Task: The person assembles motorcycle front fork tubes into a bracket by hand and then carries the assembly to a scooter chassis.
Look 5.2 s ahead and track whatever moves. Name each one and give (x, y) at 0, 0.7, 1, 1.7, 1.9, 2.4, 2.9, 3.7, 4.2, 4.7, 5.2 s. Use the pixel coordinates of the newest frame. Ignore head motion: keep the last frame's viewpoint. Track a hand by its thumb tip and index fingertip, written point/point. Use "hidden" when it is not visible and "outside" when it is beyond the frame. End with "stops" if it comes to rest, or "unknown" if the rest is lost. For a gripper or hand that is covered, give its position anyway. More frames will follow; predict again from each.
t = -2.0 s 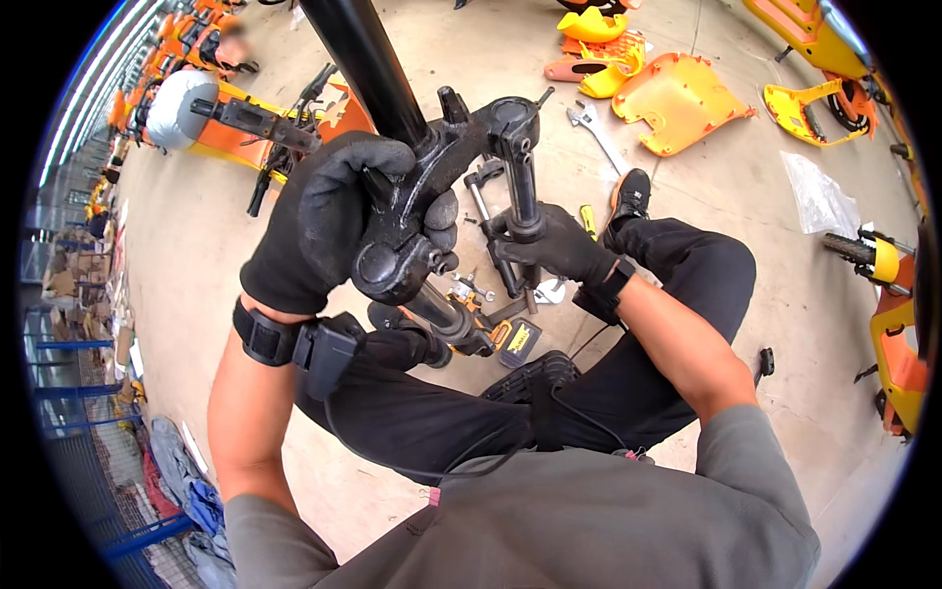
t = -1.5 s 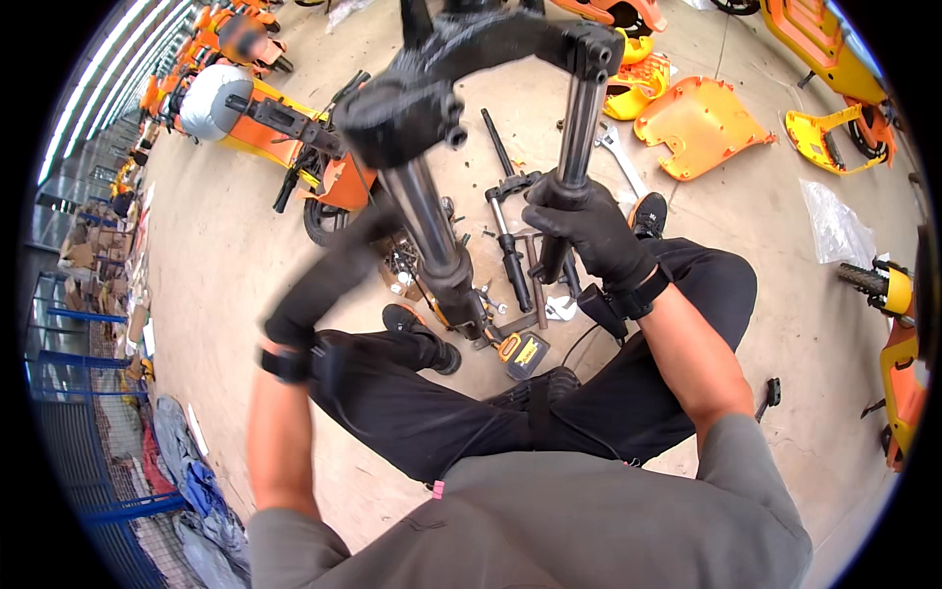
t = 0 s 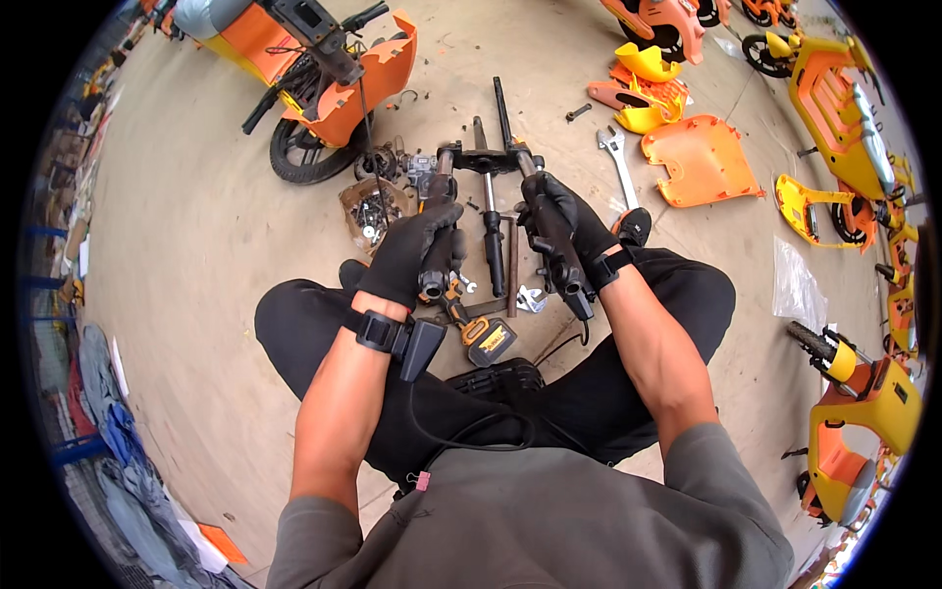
black front fork assembly: (484, 161) (490, 161) (492, 153) (487, 139) (491, 139) (487, 132) stops
left hand: (453, 207)/(459, 218) (446, 178)/(460, 195) (436, 160)/(461, 172) (407, 140)/(452, 154) (417, 135)/(461, 149) (410, 136)/(457, 144) (414, 134)/(466, 144) (420, 135)/(460, 142) (412, 120)/(454, 129) (416, 117)/(465, 128) (421, 119)/(465, 126)
right hand: (540, 176)/(523, 189) (550, 169)/(527, 178) (576, 167)/(538, 176) (562, 143)/(538, 146) (534, 168)/(534, 161) (556, 144)/(531, 151) (585, 141)/(544, 138) (573, 132)/(539, 129) (581, 114)/(527, 133) (582, 115)/(536, 122) (577, 114)/(540, 121)

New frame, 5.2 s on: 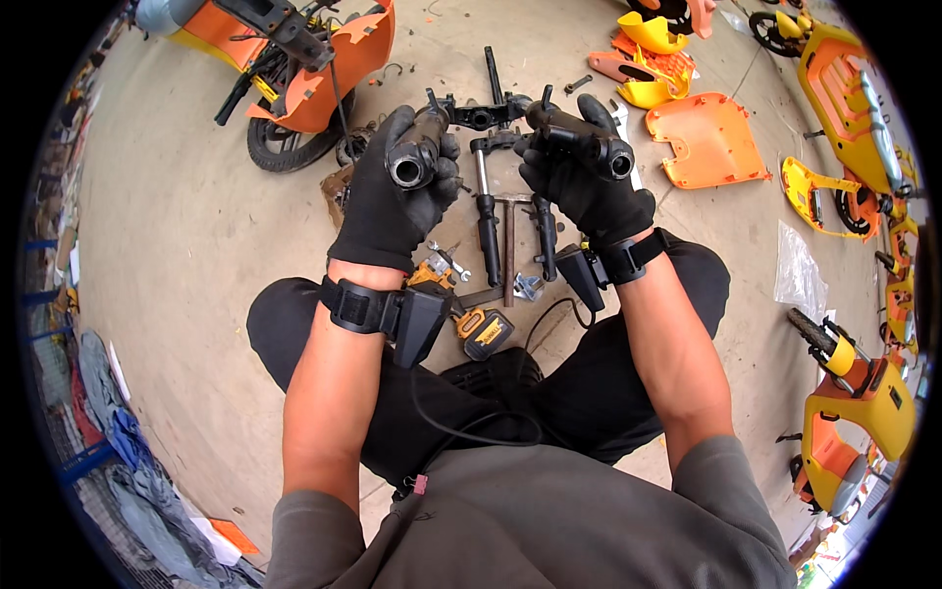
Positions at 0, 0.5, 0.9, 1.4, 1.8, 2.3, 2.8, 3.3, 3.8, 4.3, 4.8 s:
left hand: (399, 113)/(452, 116) (404, 118)/(449, 131) (393, 117)/(433, 127) (373, 129)/(419, 130) (378, 128)/(435, 136) (375, 132)/(429, 136) (387, 132)/(444, 137) (387, 132)/(444, 139) (395, 129)/(433, 133) (408, 126)/(435, 134) (418, 128)/(441, 139)
right hand: (586, 102)/(542, 110) (560, 127)/(537, 121) (550, 134)/(553, 112) (559, 112)/(507, 131) (567, 109)/(512, 120) (569, 105)/(530, 129) (579, 107)/(531, 118) (579, 114)/(529, 124) (586, 111)/(528, 122) (588, 115)/(533, 124) (573, 120)/(543, 117)

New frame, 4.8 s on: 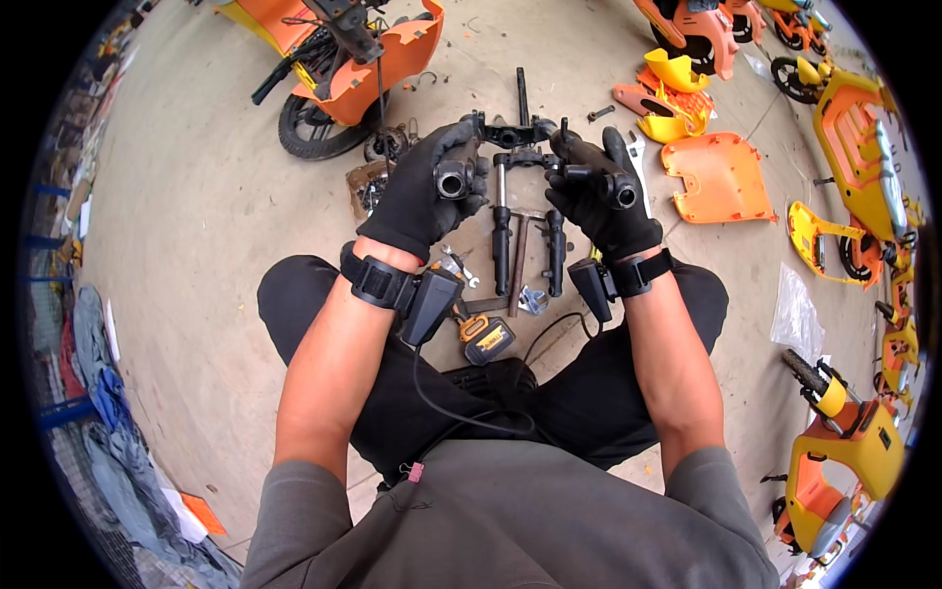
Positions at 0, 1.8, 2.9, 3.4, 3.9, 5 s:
black front fork assembly: (509, 135) (507, 138) (518, 127) (513, 118) (525, 123) (506, 124)
left hand: (459, 126)/(478, 140) (444, 144)/(476, 163) (460, 132)/(484, 122) (492, 180)/(491, 129) (470, 137)/(490, 151) (453, 174)/(479, 174)
right hand: (596, 140)/(569, 135) (574, 174)/(561, 152) (642, 141)/(590, 139) (631, 165)/(592, 154) (566, 197)/(581, 159) (609, 170)/(580, 160)

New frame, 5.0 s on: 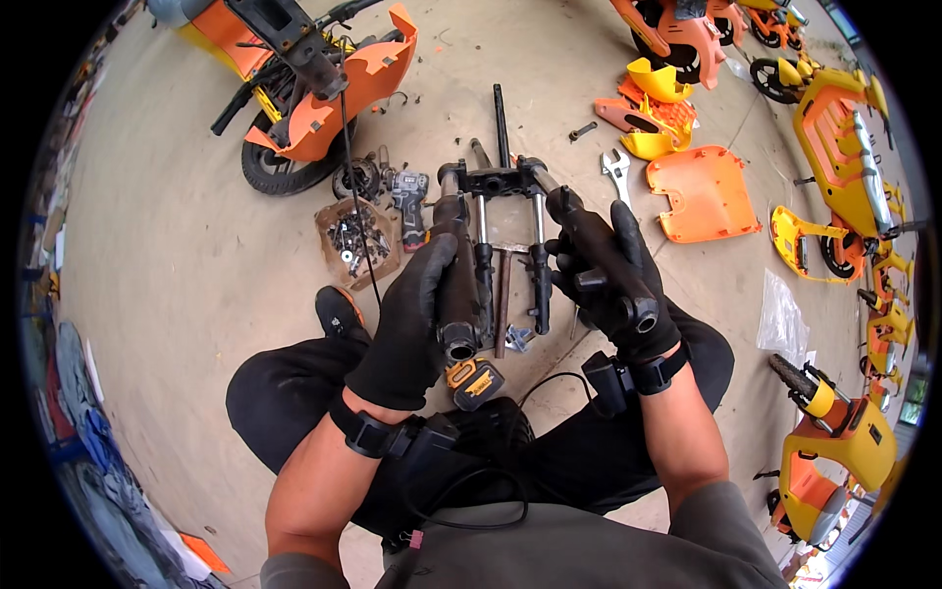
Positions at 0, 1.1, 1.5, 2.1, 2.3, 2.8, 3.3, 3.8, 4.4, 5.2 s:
black front fork assembly: (493, 181) (498, 194) (501, 193) (502, 194) (500, 197) (494, 200) (481, 204) (481, 198) (494, 186) (495, 207)
left hand: (435, 250)/(464, 243) (454, 253)/(453, 224) (448, 253)/(450, 222) (446, 251)/(453, 222) (448, 251)/(452, 224) (452, 273)/(452, 224) (466, 280)/(457, 222) (463, 281)/(456, 224) (450, 252)/(462, 224) (447, 248)/(453, 220)
right hand: (610, 231)/(575, 214) (558, 273)/(572, 216) (563, 271)/(571, 214) (572, 258)/(572, 209) (571, 257)/(570, 209) (561, 266)/(573, 209) (593, 242)/(574, 209) (611, 229)/(576, 207) (563, 269)/(581, 209) (618, 221)/(571, 203)

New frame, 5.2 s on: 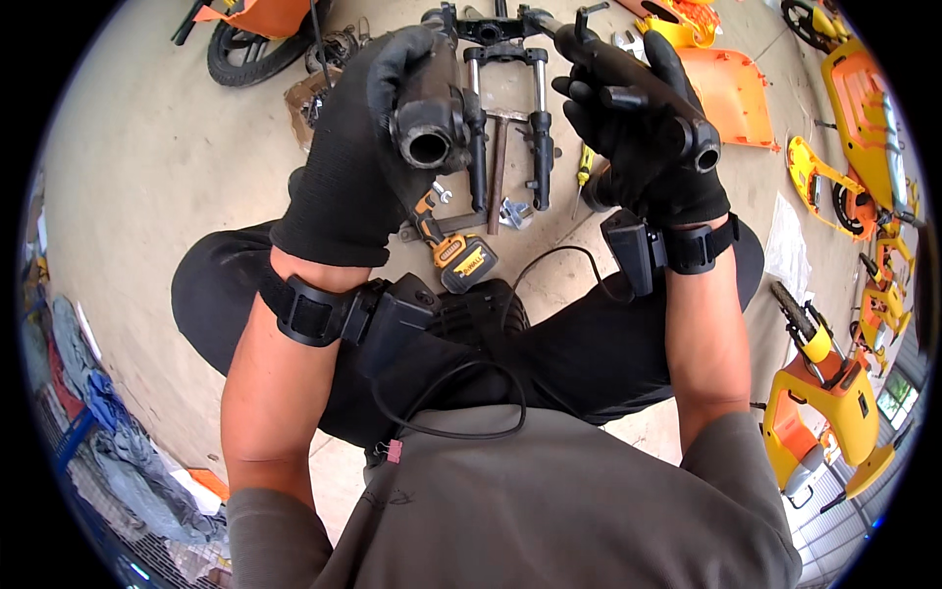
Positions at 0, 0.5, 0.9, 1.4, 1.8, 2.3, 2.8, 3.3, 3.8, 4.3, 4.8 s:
black front fork assembly: (490, 29) (487, 26) (491, 23) (492, 19) (499, 18) (501, 19) (499, 19) (496, 15) (491, 16) (507, 19) (536, 25)
left hand: (424, 71)/(435, 47) (435, 99)/(437, 49) (440, 88)/(443, 48) (433, 74)/(444, 50) (432, 69)/(442, 50) (414, 68)/(431, 48) (418, 67)/(435, 54) (436, 81)/(442, 57) (444, 85)/(447, 67) (412, 76)/(432, 53) (406, 59)/(439, 56)
right hand: (651, 62)/(589, 43) (624, 74)/(590, 49) (577, 110)/(596, 50) (580, 109)/(607, 50) (579, 115)/(589, 47) (585, 106)/(593, 43) (591, 99)/(587, 50) (573, 121)/(594, 52) (580, 113)/(596, 53) (574, 116)/(587, 43) (570, 109)/(591, 46)

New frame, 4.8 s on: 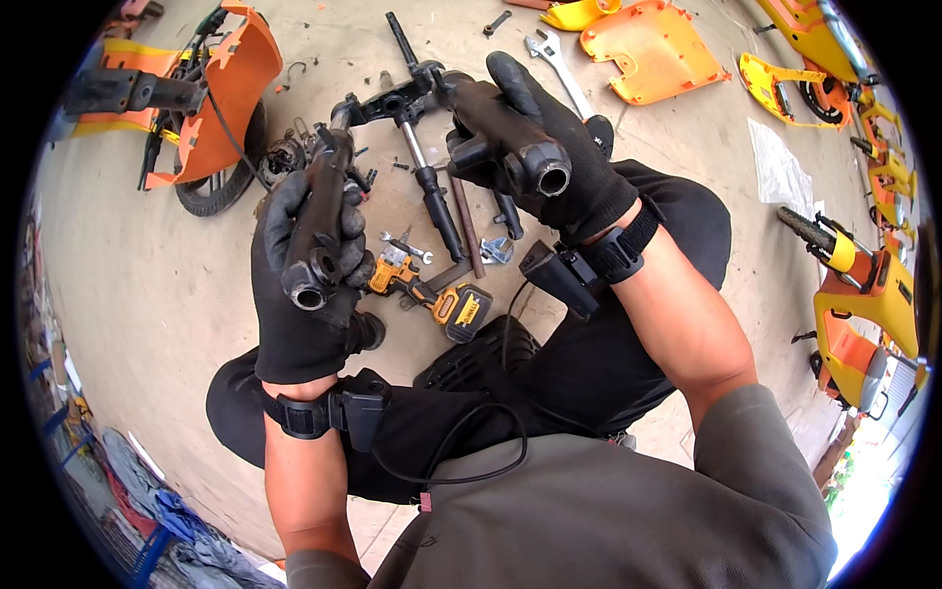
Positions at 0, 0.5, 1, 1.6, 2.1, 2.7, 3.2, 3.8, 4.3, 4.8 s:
black front fork assembly: (395, 102) (389, 102) (385, 104) (366, 111) (363, 113) (366, 112) (355, 111) (338, 117) (331, 119) (326, 118)
left hand: (301, 191)/(333, 169) (293, 187)/(330, 173) (308, 200)/(323, 168) (299, 195)/(328, 165) (281, 185)/(314, 156) (262, 174)/(303, 150) (232, 150)/(294, 131) (200, 158)/(256, 130) (189, 128)/(252, 114) (169, 113)/(199, 124)
right hand: (463, 159)/(456, 91) (461, 156)/(460, 90) (464, 162)/(453, 91) (472, 152)/(457, 80) (470, 142)/(451, 82) (469, 105)/(445, 73) (417, 108)/(410, 77) (454, 37)/(394, 73) (454, 6)/(394, 48) outside/(398, 34)

